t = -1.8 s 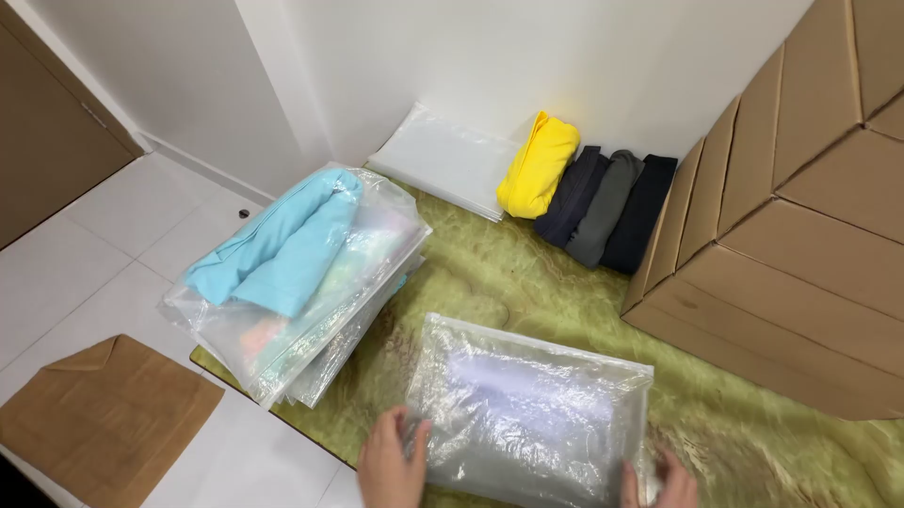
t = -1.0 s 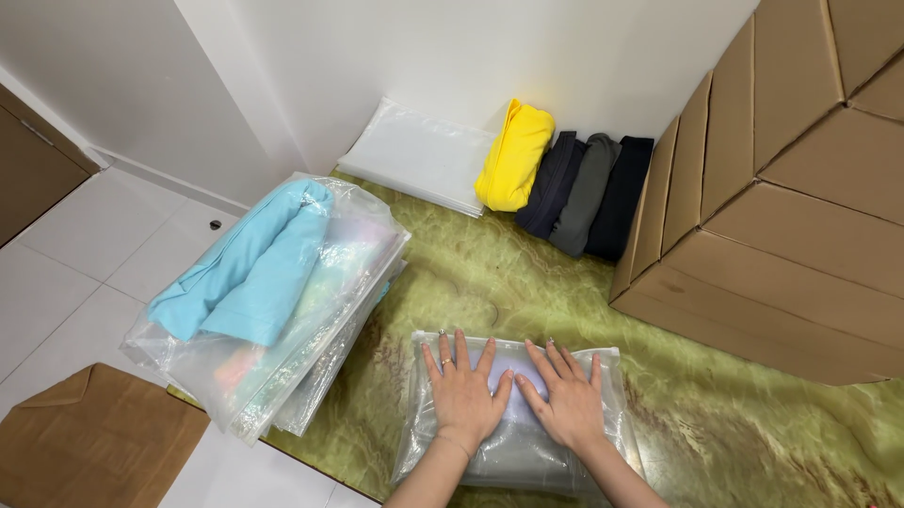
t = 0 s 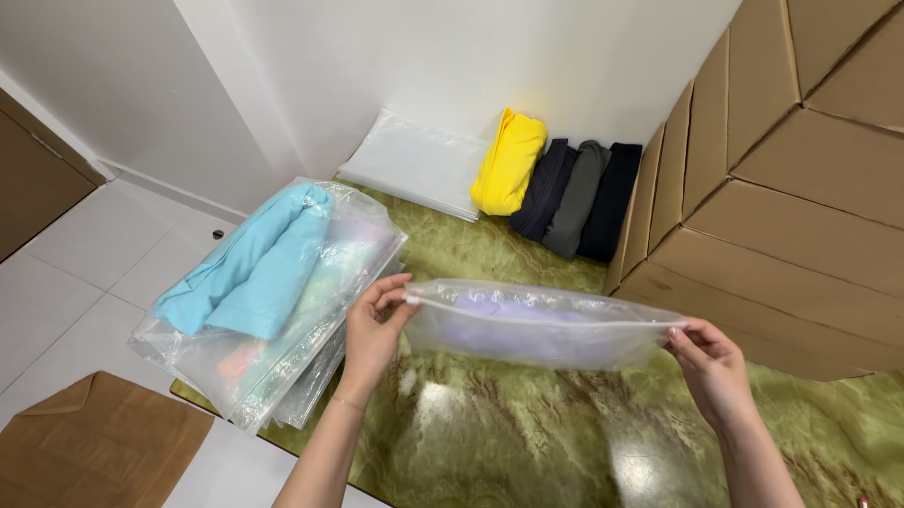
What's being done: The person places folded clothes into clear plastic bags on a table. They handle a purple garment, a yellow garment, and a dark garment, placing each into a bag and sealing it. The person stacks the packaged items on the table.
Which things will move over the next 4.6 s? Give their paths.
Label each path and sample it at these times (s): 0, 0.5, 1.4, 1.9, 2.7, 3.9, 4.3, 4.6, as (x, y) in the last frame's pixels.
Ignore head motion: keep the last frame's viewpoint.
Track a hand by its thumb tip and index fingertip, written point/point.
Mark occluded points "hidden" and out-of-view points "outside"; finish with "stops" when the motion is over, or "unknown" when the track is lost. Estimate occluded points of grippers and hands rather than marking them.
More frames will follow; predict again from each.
clear plastic bag with purple garment: (537, 327) (519, 397) (510, 390) (513, 391) (525, 407) (326, 294) (285, 304) (274, 303)
left hand: (417, 305)/(411, 279) (432, 414)/(447, 416) (521, 391)/(510, 347) (521, 394)/(509, 350) (451, 419)/(405, 377) (245, 156)/(242, 152) (340, 184)/(341, 174) (262, 268)/(247, 234)
right hand: (674, 334)/(670, 327) (646, 442)/(626, 448) (524, 380)/(532, 348) (522, 382)/(529, 350) (592, 420)/(630, 380) (479, 288)/(410, 341) (222, 355)/(229, 357) (333, 270)/(328, 299)

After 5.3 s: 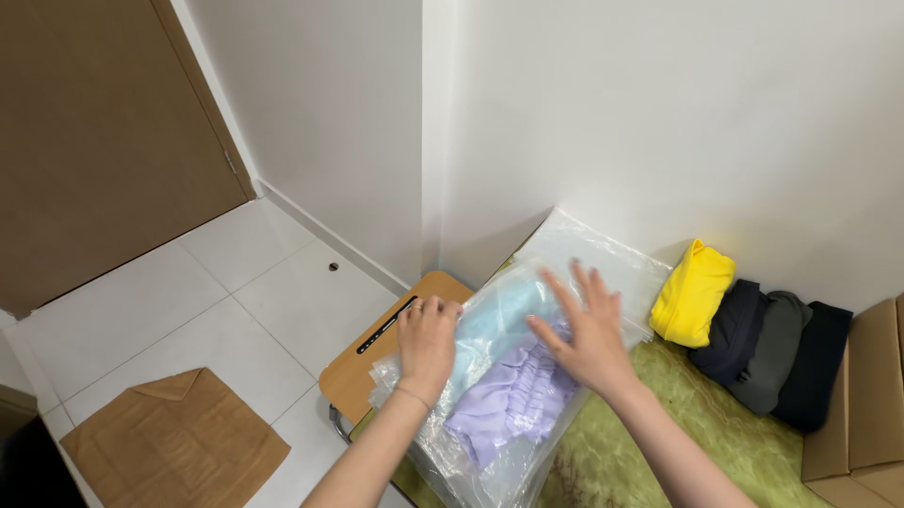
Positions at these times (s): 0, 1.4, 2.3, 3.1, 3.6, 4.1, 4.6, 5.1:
clear plastic bag with purple garment: (494, 381) (498, 357) stops
clear plastic zip bag: hidden (608, 259) (627, 253) outside outside outside outside outside
left hand: (459, 324)/(456, 316) (672, 452)/(664, 414) (632, 459)/(610, 432) outside outside outside outside outside
right hand: (530, 323)/(546, 274) (653, 307)/(648, 301) (712, 328)/(707, 331) outside outside outside outside outside

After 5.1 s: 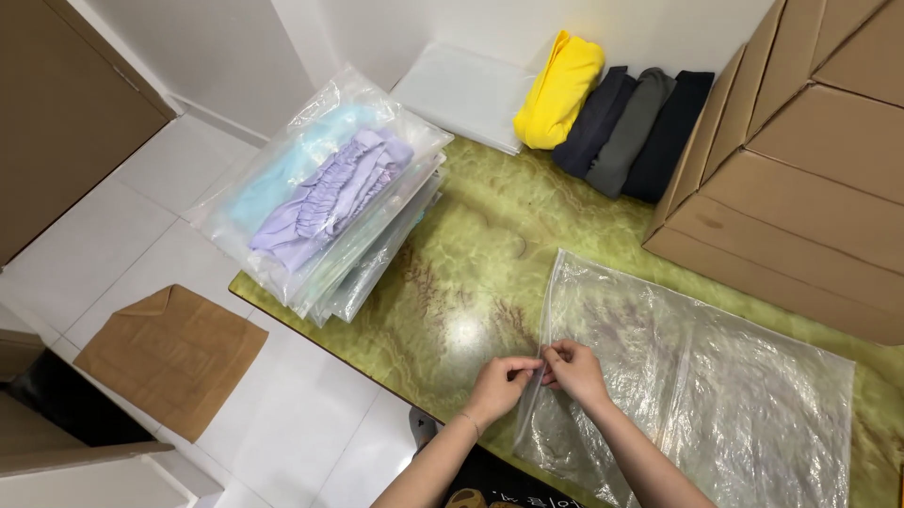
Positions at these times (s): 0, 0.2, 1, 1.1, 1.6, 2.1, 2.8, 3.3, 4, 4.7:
clear plastic zip bag: (685, 395) (678, 388) (661, 379) (661, 379) (661, 379) (661, 379) (661, 379) (661, 379) (664, 384) (660, 401)
folded yellow garment: (558, 92) (558, 92) (558, 92) (558, 92) (564, 77) (569, 64) (626, 262) (609, 383) (446, 331) (499, 341)
left hand: (527, 370)/(540, 361) (521, 367)/(531, 354) (533, 139)/(518, 138) (531, 112)/(511, 120) (567, 72)/(542, 101) (559, 74)/(540, 78) (610, 251)/(594, 232) (630, 358)/(617, 333) (446, 324)/(458, 325) (511, 325)/(521, 338)
right hand: (545, 348)/(541, 357) (559, 343)/(552, 350) (615, 322)/(602, 327) (628, 321)/(609, 327) (642, 318)/(619, 324) (642, 312)/(618, 319) (679, 262)/(648, 245) (653, 357)/(634, 345) (514, 310)/(537, 320) (578, 352)/(582, 362)

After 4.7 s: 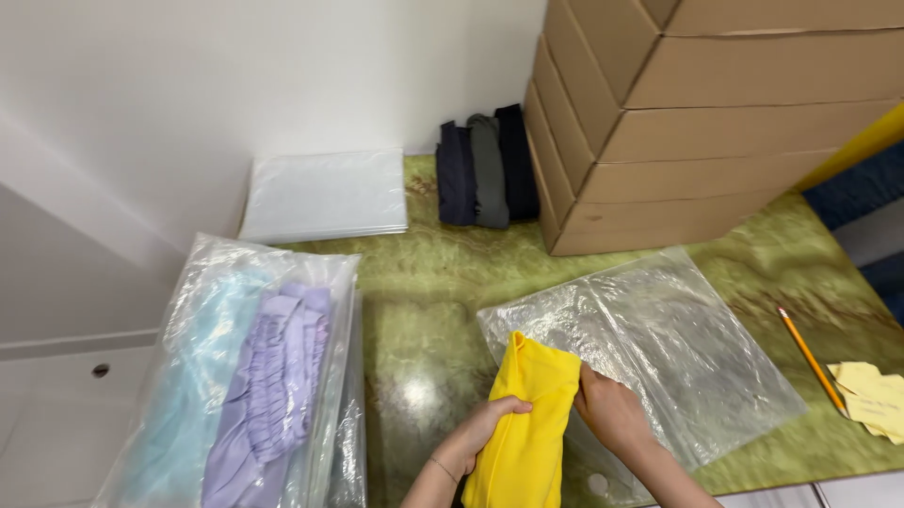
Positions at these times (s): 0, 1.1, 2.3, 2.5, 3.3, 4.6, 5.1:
clear plastic zip bag: (636, 370) (621, 341) (681, 382) (694, 395) (699, 473) (678, 402) (663, 393)
folded yellow garment: (523, 426) (598, 353) (763, 354) (767, 354) (735, 388) (728, 297) (738, 313)
left hand: (527, 407)/(535, 407) (598, 324)/(593, 332) (596, 386)/(543, 394) (630, 435)/(589, 364) (606, 471)/(605, 457) outside (602, 494)/(605, 504)
right hand: (575, 381)/(581, 387) (675, 447)/(686, 432) outside outside (716, 383)/(732, 415) outside/(796, 490) outside/(876, 502)

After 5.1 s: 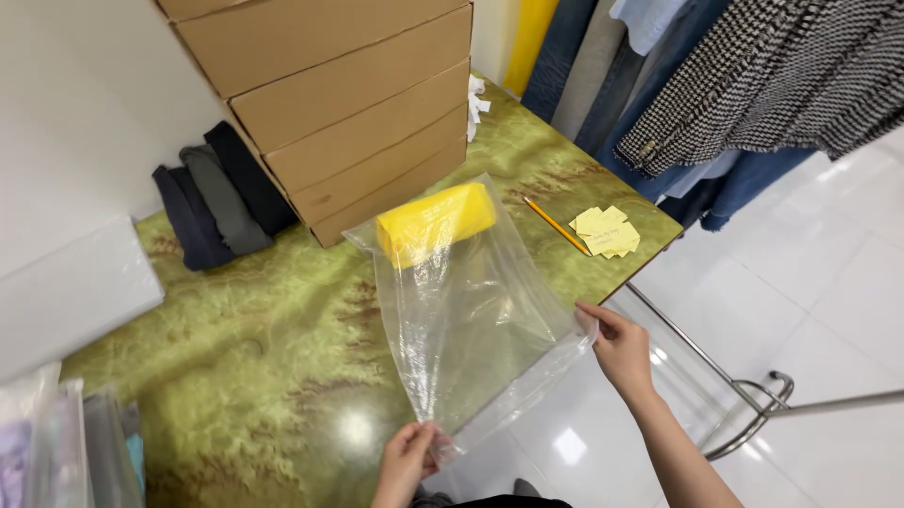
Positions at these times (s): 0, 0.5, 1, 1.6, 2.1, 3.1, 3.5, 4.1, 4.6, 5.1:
clear plastic zip bag: (469, 310) (484, 327) (492, 338) (500, 338) (496, 349) (477, 317) (471, 351) (443, 353) (454, 348) (446, 340)
folded yellow garment: (435, 224) (456, 243) (457, 252) (460, 256) (463, 262) (455, 246) (463, 326) (458, 363) (454, 357) (443, 350)
left hand: (430, 427)/(438, 433) (422, 459)/(420, 453) (452, 470)/(446, 465) (453, 475)/(447, 470) (452, 486)/(436, 504) (392, 398)/(439, 368) (414, 415)/(412, 431) (354, 405)/(362, 412) (429, 346)/(406, 316) (421, 333)/(399, 304)
right hand: (586, 321)/(581, 311) (632, 386)/(611, 376) (577, 415)/(568, 415) (600, 380)/(588, 382) (631, 384)/(648, 423) (557, 351)/(532, 331) (570, 360)/(562, 372) (530, 304)/(538, 325) (462, 336)/(449, 302) (438, 325)/(433, 292)

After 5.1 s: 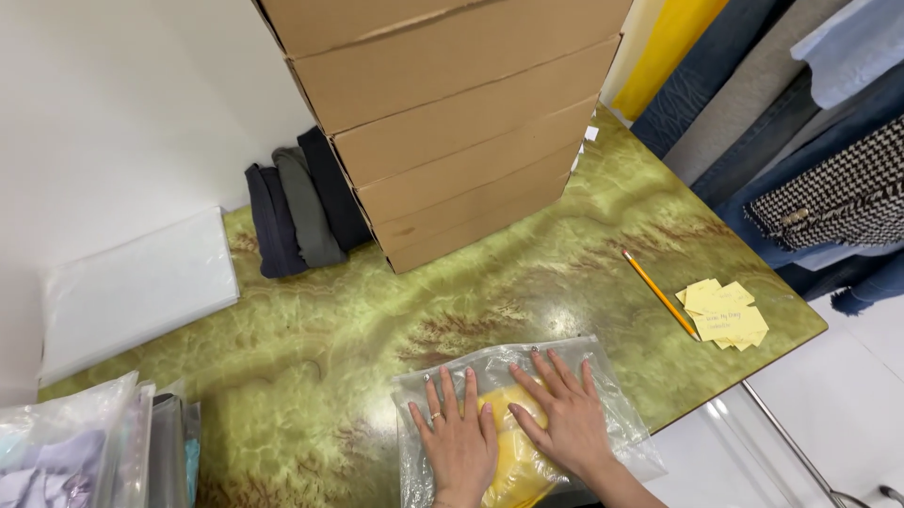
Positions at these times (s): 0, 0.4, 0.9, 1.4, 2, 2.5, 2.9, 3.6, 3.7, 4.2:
clear plastic zip bag: (518, 428) (514, 419) (508, 426) (499, 431) (496, 440) (436, 336) (447, 371) (451, 368) (453, 369) (438, 382)
folded yellow garment: (514, 443) (517, 434) (513, 436) (513, 443) (506, 452) (431, 315) (444, 346) (451, 349) (452, 350) (435, 355)
left hand: (488, 407)/(469, 370) (489, 396)/(469, 369) (406, 398)/(383, 400) (411, 395)/(387, 399) (389, 408)/(373, 411) (340, 415)/(338, 420) (353, 464)/(361, 474) (375, 454)/(380, 458) (375, 458)/(374, 461) (438, 378)/(421, 337)
right hand: (512, 408)/(511, 366) (507, 391)/(513, 363) (576, 343)/(596, 360) (567, 346)/(581, 356) (560, 358)/(552, 362) (568, 331)/(562, 323) (561, 368)/(563, 363) (559, 373)/(568, 386) (558, 379)/(571, 392) (453, 357)/(457, 310)

